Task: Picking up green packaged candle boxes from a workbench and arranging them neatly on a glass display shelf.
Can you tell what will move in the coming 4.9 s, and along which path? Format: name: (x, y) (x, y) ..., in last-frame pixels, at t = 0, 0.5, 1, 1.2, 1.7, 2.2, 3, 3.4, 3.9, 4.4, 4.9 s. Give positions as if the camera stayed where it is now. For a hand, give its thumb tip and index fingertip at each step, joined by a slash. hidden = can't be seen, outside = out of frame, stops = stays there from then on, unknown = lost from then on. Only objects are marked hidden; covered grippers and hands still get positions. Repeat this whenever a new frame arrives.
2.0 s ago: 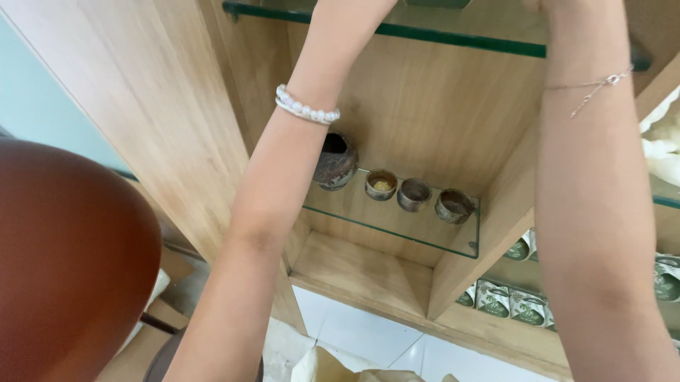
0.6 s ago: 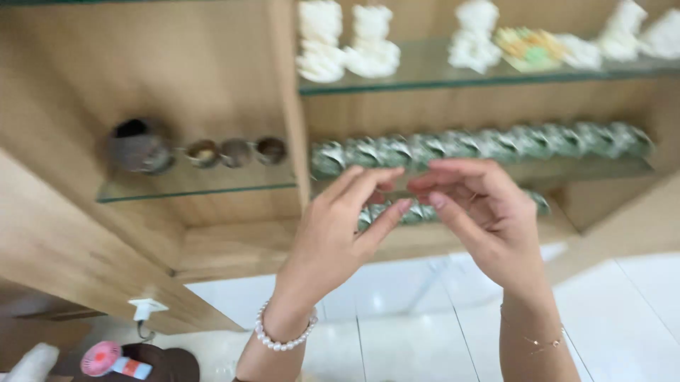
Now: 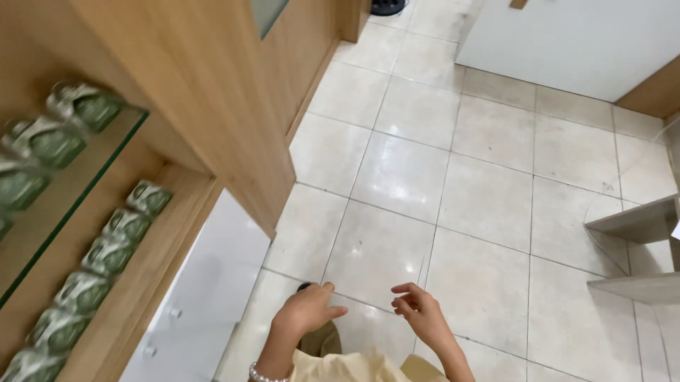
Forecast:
left hand: (344, 309)/(326, 294) (361, 127)/(348, 119) (423, 36)/(410, 37) outside outside outside outside outside outside outside outside
right hand: (395, 298)/(391, 290) (410, 124)/(408, 121) (462, 15)/(460, 15) outside outside outside outside outside outside outside outside

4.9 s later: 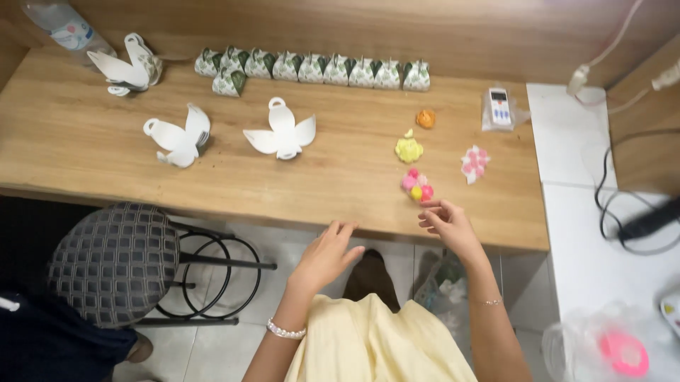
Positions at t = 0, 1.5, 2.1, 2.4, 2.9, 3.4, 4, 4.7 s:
green leaf-patterned candle box: (416, 75) (413, 100) (427, 63) (420, 75) (473, 121) outside outside hidden
left hand: (362, 247)/(354, 222) (417, 106)/(410, 96) (409, 78)/(382, 80) (400, 79)/(397, 75) (452, 131)/(450, 132) outside/(571, 379) outside unknown
right hand: (427, 210)/(422, 203) (415, 95)/(419, 91) (441, 62)/(439, 59) (436, 74)/(426, 69) (499, 143)/(492, 132) outside outside unknown

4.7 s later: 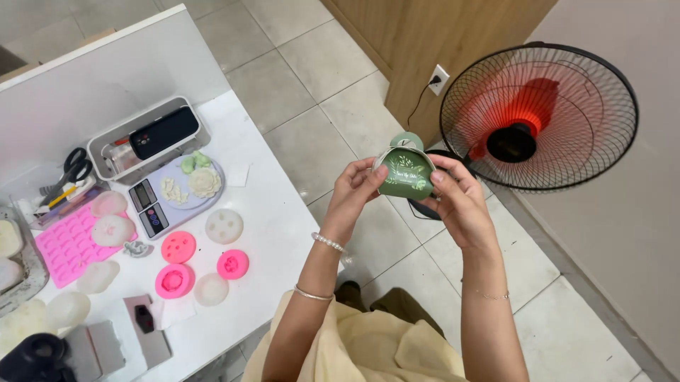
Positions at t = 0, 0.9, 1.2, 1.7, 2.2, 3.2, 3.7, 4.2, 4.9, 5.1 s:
green leaf-patterned candle box: (405, 171) outside outside outside outside outside outside outside outside outside
left hand: (381, 176)/(376, 168) outside/(294, 3) outside outside outside outside outside outside outside outside
right hand: (436, 178)/(427, 163) outside outside outside outside outside outside outside outside outside

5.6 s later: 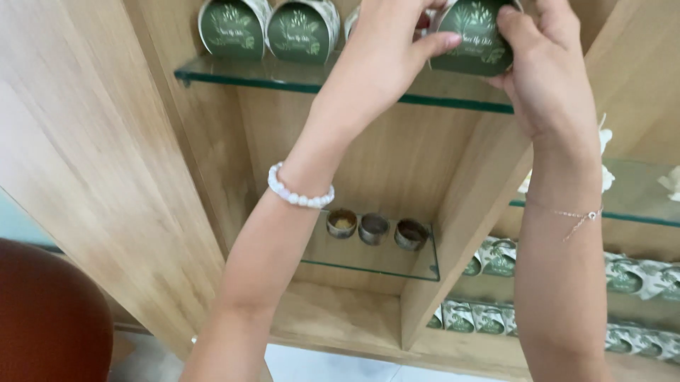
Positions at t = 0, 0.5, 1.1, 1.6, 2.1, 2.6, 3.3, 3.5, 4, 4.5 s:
green leaf-patterned candle box: (474, 36) (442, 45) (451, 49) hidden hidden hidden hidden hidden hidden hidden
left hand: (453, 45)/(443, 10) (423, 47)/(417, 17) (444, 45)/(430, 12) outside outside outside outside outside outside outside
right hand: (501, 16)/outside (461, 33)/(464, 11) (496, 30)/(508, 20) outside outside outside outside outside outside outside

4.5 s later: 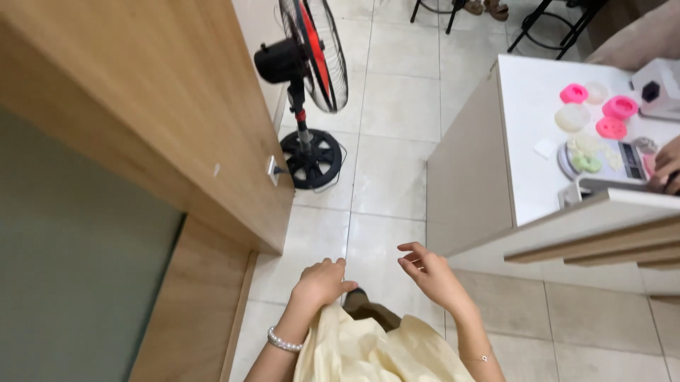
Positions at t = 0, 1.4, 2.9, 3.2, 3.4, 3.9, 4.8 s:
left hand: (356, 286)/(338, 271) outside outside outside outside outside outside
right hand: (402, 260)/(401, 250) outside outside outside outside outside outside

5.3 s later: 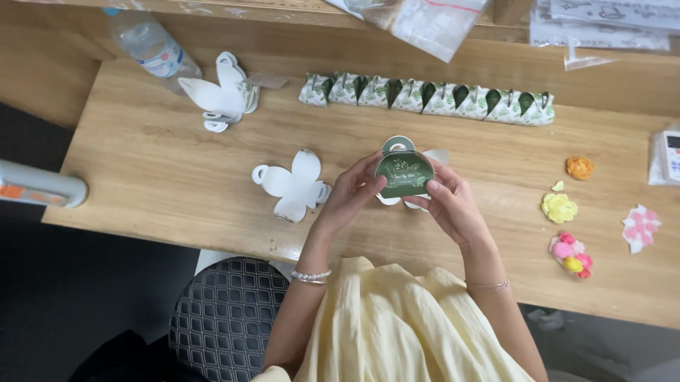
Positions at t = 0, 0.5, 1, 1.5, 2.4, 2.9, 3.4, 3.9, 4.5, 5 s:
green leaf-patterned candle box: (404, 172) (415, 195) (384, 260) outside outside outside outside outside hidden hidden
left hand: (385, 183)/(383, 154) (386, 194)/(394, 184) (357, 278)/(359, 257) outside outside outside outside outside unknown
right hand: (429, 182)/(417, 157) (440, 213)/(429, 191) (412, 257)/(386, 236) outside outside outside outside outside unknown

